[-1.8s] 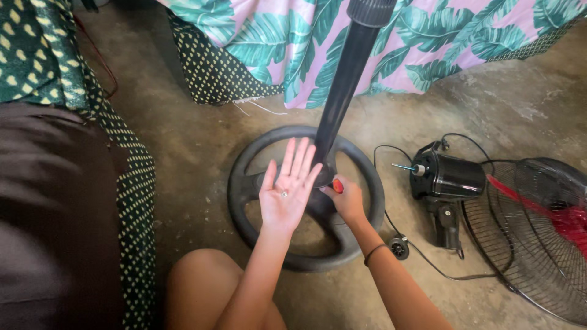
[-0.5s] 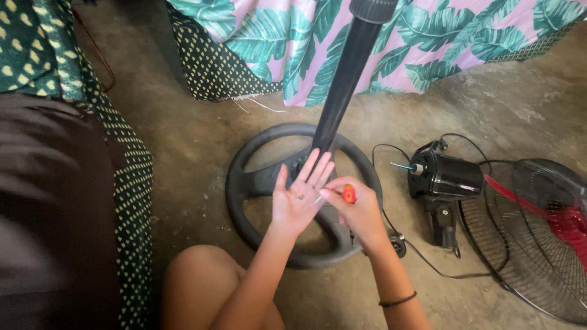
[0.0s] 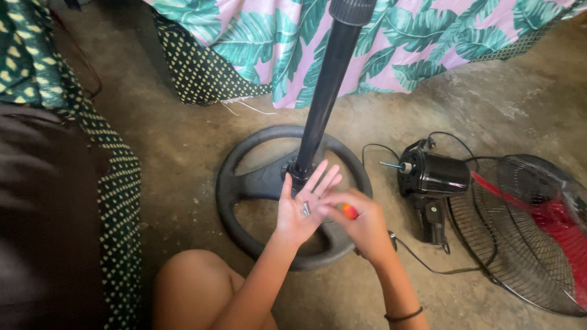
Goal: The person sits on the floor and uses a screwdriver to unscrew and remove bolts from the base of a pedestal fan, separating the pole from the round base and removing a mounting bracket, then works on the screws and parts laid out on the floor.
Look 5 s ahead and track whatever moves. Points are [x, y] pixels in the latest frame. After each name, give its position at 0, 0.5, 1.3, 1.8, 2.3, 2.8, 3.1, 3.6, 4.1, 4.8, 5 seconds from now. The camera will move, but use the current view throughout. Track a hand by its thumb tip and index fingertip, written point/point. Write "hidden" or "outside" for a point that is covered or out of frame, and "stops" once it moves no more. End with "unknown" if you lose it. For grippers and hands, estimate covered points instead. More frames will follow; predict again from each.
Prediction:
orange-red screwdriver: [349, 212] [363, 234] [447, 282] [456, 279] [333, 226] [332, 200] [319, 180] [315, 185] [309, 176] [314, 185] [311, 183]
black conical pole collar: [295, 175] [295, 175] [295, 175] [295, 175] [295, 175] [314, 144] [314, 148] [314, 155] [322, 149] [319, 157] [318, 158]
small silver bolt: [307, 208] hidden hidden [412, 261] stops
small silver nut: [304, 213] hidden hidden [426, 276] stops
left hand: [285, 171]/[327, 160] [333, 207]/[351, 212] [421, 273]/[424, 265] [412, 235]/[413, 230] [284, 173]/[282, 173] [288, 159]/[289, 136] [277, 161]/[267, 157] [279, 167]/[267, 185] [271, 176]/[264, 171] [283, 216]/[295, 201] [285, 216]/[299, 201]
right hand: [324, 212]/[325, 201] [347, 234]/[347, 228] [427, 278]/[430, 278] [450, 250]/[443, 253] [335, 189]/[324, 191] [334, 168]/[328, 164] [311, 164]/[312, 164] [312, 182]/[312, 169] [308, 170]/[315, 165] [320, 176]/[321, 171] [331, 170]/[325, 169]

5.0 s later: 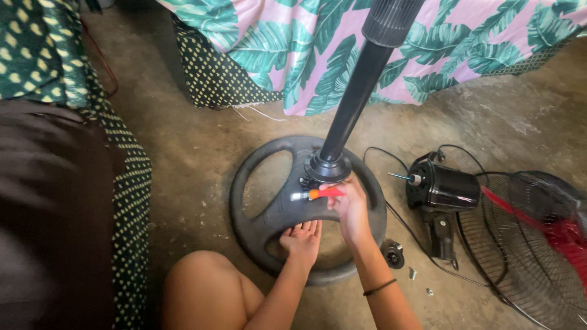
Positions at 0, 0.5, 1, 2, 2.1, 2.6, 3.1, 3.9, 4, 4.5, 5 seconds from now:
black conical pole collar: [328, 168] [327, 159] [338, 131] [334, 147] [333, 147] [335, 149] [334, 143] [334, 147] [334, 146] [331, 156] [332, 157]
right hand: [340, 181]/[335, 179] [346, 170]/[333, 168] [324, 189]/[324, 176] [320, 190]/[323, 180] [319, 190]/[323, 181] [318, 189]/[321, 180] [318, 188]/[320, 181] [321, 179]/[315, 173] [324, 176]/[316, 172] [319, 185]/[316, 173] [321, 181]/[325, 168]

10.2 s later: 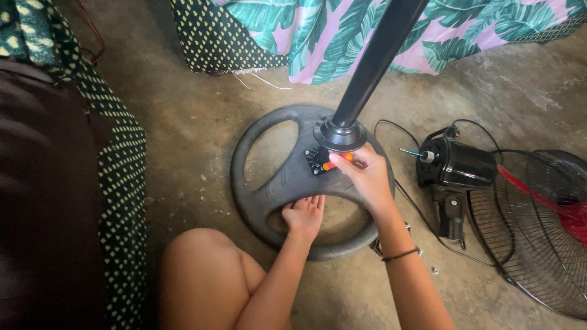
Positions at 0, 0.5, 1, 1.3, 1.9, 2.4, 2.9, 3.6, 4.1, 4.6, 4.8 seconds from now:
orange-red screwdriver: [333, 163] [332, 162] [331, 162] [333, 162] [333, 162] [327, 158] [332, 162] [338, 167] [324, 174] stops
black conical pole collar: [340, 134] [341, 133] [341, 133] [341, 132] [339, 132] [340, 132] [340, 132] [335, 142] [329, 149] stops
right hand: [333, 159]/[335, 149] [331, 165]/[335, 151] [334, 161]/[336, 146] [334, 159]/[336, 146] [334, 162]/[335, 147] [332, 157]/[334, 138] [331, 162]/[331, 152] [326, 165]/[328, 161] [314, 172]/[319, 167] [312, 174]/[317, 171] [312, 174]/[318, 174]

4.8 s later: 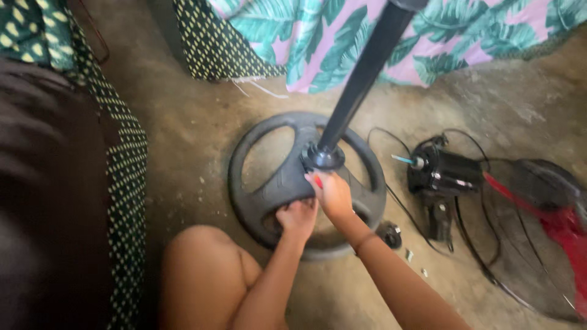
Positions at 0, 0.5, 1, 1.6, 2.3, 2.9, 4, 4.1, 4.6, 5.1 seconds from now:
orange-red screwdriver: [318, 182] [329, 185] [395, 236] [449, 302] [457, 300] [416, 274] [394, 222] [400, 224] [391, 211] [334, 147]
round black fan base with pole: [307, 178] [307, 178] [309, 179] [309, 179] [309, 179] [309, 179] [312, 179] [311, 177] [291, 174] [302, 172]
black conical pole collar: [323, 157] [321, 160] [315, 167] [315, 167] [315, 167] [315, 167] [346, 88] [343, 85] [320, 79] [343, 85]
small silver bolt: hidden hidden [373, 208] [434, 271] [438, 272] [406, 259] hidden hidden hidden hidden
left hand: [285, 195]/[298, 181] [290, 194]/[310, 184] [326, 193]/[331, 192] [416, 243]/[407, 248] [423, 288]/[425, 285] [360, 213]/[360, 206] [369, 95]/[317, 95] [365, 94]/[326, 90] [281, 66]/[325, 86] [304, 63]/[326, 75]
right hand: [308, 180]/[313, 179] [316, 177]/[322, 173] [384, 208]/[382, 207] [445, 269]/[440, 270] [447, 266]/[444, 272] [400, 265]/[408, 267] [376, 207]/[379, 212] [384, 208]/[384, 214] [384, 205]/[384, 193] [334, 145]/[339, 135]

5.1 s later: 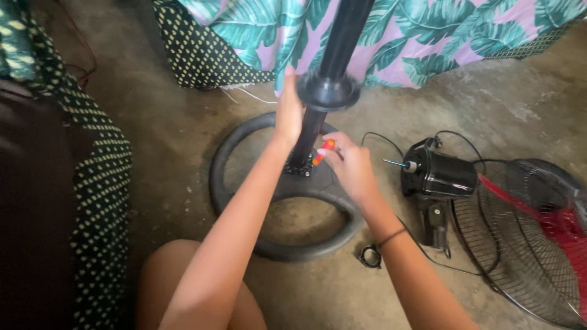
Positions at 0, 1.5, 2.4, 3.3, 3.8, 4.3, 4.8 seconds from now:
orange-red screwdriver: [322, 153] [314, 158] [310, 156] [320, 161] stops
black conical pole collar: [328, 91] [318, 127] [316, 130] [313, 134] stops
left hand: [288, 70]/[312, 81] [278, 196]/[303, 183] stops
right hand: [321, 151]/[326, 141] [317, 152]/[317, 146] [305, 162]/[310, 147] [322, 153]/[322, 145] [321, 153]/[325, 144] [326, 149]/[326, 143] [321, 152]/[322, 142]

